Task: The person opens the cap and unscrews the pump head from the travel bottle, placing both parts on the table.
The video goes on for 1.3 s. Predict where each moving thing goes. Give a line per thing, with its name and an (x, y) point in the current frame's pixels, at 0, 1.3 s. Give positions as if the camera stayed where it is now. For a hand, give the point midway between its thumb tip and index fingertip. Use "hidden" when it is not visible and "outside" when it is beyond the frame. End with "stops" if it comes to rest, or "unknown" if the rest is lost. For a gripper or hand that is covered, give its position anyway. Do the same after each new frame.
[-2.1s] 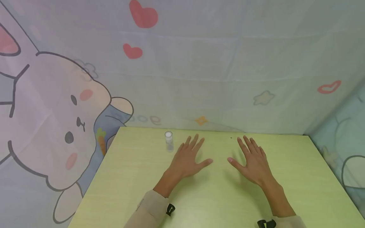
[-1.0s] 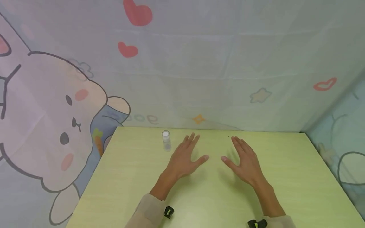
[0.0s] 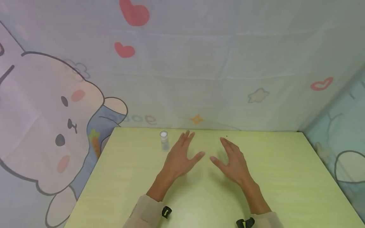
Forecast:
left hand: (196, 140) (188, 133)

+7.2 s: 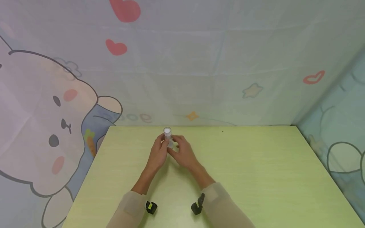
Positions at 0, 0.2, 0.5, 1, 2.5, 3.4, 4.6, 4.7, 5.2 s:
small clear travel bottle with white pump: (169, 139) (171, 138) (174, 137) (182, 134) (199, 141) (206, 146) (208, 152) stops
clear plastic cap: (168, 131) (169, 131) (173, 129) (181, 127) (199, 134) (207, 139) (209, 145) stops
left hand: (166, 134) (168, 134) (172, 133) (179, 131) (194, 139) (202, 143) (203, 148) stops
right hand: (168, 140) (170, 139) (174, 138) (181, 136) (197, 143) (205, 147) (208, 152) stops

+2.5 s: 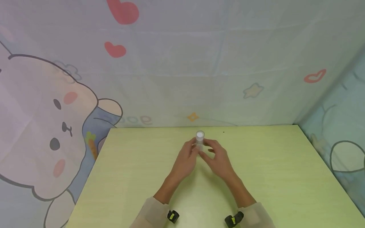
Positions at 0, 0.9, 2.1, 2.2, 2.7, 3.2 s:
small clear travel bottle with white pump: (200, 142) (207, 147) (209, 153) stops
clear plastic cap: (200, 135) (208, 140) (210, 146) stops
left hand: (195, 140) (203, 144) (204, 149) (204, 149) (202, 149) (205, 149)
right hand: (198, 144) (206, 148) (209, 153) stops

